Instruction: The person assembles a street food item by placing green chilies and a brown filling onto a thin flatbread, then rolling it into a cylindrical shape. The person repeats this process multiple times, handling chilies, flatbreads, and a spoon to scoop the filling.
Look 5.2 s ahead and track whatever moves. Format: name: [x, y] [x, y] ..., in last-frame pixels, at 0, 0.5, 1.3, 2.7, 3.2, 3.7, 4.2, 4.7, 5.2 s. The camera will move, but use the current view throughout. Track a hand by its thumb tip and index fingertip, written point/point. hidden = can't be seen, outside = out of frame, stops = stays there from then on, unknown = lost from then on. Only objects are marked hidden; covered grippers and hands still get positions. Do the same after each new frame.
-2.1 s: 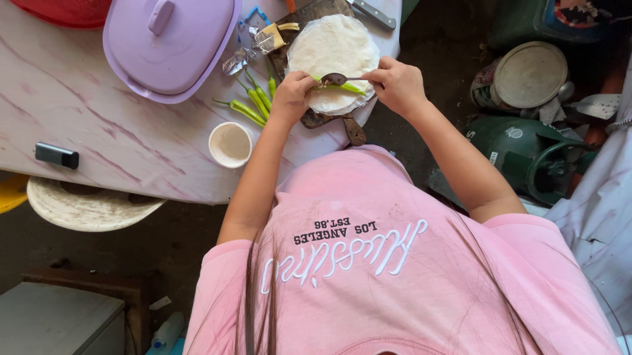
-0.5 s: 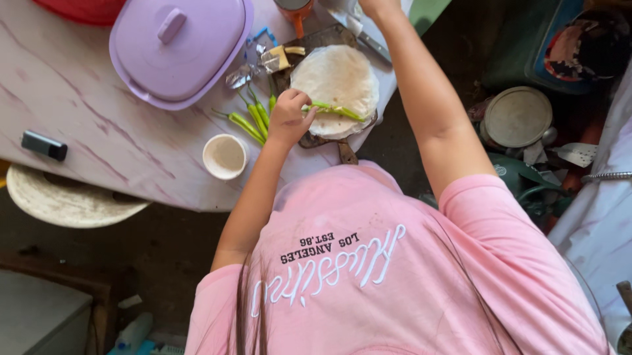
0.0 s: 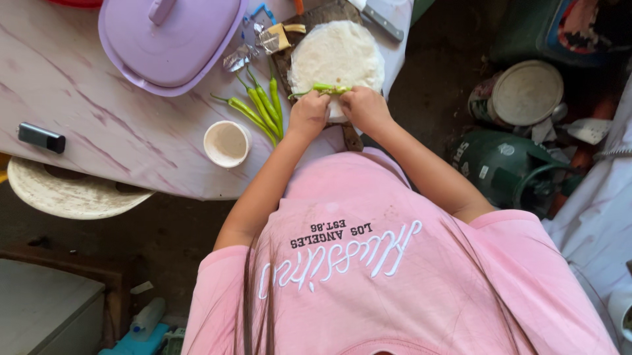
slit green chili: [331, 89] [332, 86] [323, 91] [337, 93] [344, 92] [343, 94] [340, 86] stops
left hand: [328, 106]/[325, 104] [318, 90]/[319, 89] [314, 103]/[314, 94] [317, 101]/[315, 96] [335, 96]/[333, 92] [333, 97]/[338, 93] stops
right hand: [344, 106]/[344, 103] [345, 97]/[346, 97] [335, 94]/[331, 93] unknown

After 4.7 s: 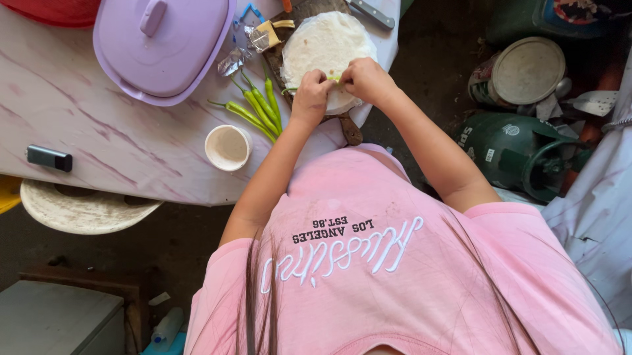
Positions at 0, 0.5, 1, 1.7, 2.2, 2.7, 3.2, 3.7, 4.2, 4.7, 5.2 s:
right hand: [348, 86]/[343, 81] [344, 82]/[340, 74] [340, 79]/[336, 76] [343, 25]/[342, 15] unknown

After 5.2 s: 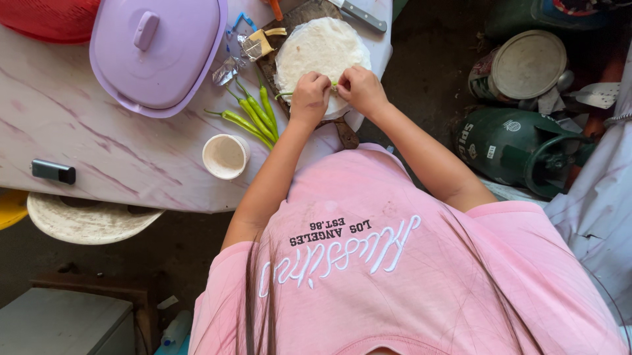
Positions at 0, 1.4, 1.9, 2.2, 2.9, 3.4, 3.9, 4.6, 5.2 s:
slit green chili: [334, 85] [329, 82] [325, 77] [327, 72] [345, 88] [346, 83] [342, 81] [337, 82] [330, 85]
left hand: [329, 88]/[328, 86] [320, 87]/[321, 78] [303, 77]/[305, 66] [312, 73]/[311, 64] [341, 84]/[340, 84] [339, 83]/[341, 80] [337, 79]/[340, 76] [316, 67]/[319, 60] [334, 69]/[334, 68]

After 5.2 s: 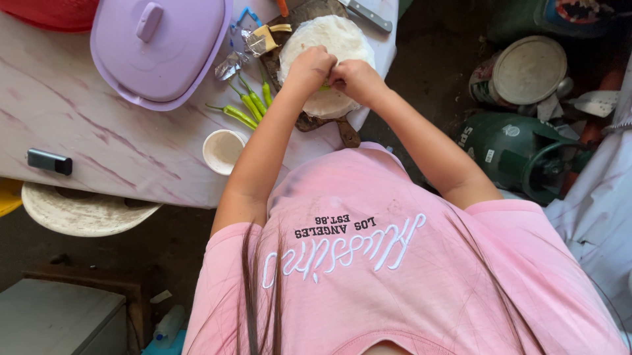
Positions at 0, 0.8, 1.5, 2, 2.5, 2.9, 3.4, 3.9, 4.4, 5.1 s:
slit green chili: [325, 87] [330, 88] [323, 94] [320, 90] [302, 89] [305, 91] [317, 91] [324, 87] [315, 89] [307, 93]
left hand: [329, 71]/[329, 70] [326, 74]/[332, 78] [311, 80]/[311, 76] [294, 94]/[303, 86] [300, 97]/[296, 84] [301, 97]/[297, 84] [298, 101]/[295, 91] [299, 99]/[298, 92] [295, 94]/[296, 89] [296, 97]/[294, 95]
right hand: [335, 86]/[331, 82] outside unknown

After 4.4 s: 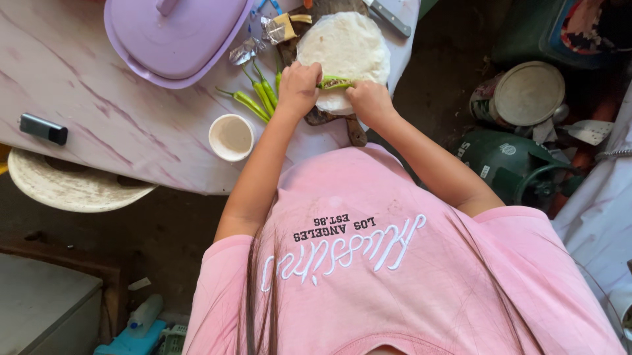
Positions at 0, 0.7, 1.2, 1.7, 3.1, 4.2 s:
slit green chili: [335, 82] [327, 85] [342, 80] [344, 79] [339, 80] [347, 77]
left hand: [315, 85]/[317, 80] [315, 87]/[314, 85] [319, 86]/[317, 89] [328, 90]/[324, 71] [328, 87]/[330, 75] [335, 89]/[335, 84]
right hand: [355, 97]/[356, 99] [320, 74]/[320, 68] [323, 34]/[324, 28] [324, 50]/[324, 48] [348, 78]/[348, 75] [358, 92]/[361, 81]

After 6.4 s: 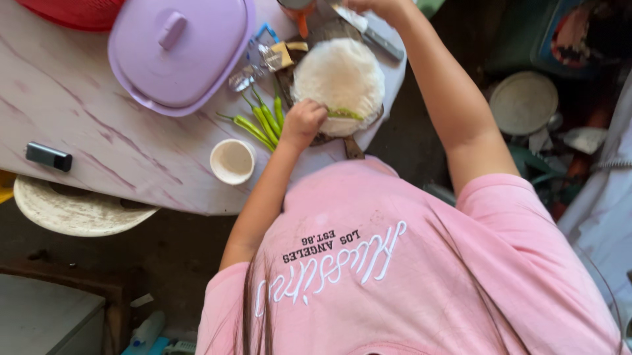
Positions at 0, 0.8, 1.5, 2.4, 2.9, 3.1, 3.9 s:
slit green chili: [337, 113] [340, 108] [341, 110] [338, 106] [333, 104] stops
left hand: [322, 116]/[323, 115] [324, 113]/[324, 113] [324, 112]/[324, 113] [326, 118]/[323, 90] [318, 113]/[318, 98] [318, 113]/[317, 99] [322, 103]/[321, 97]

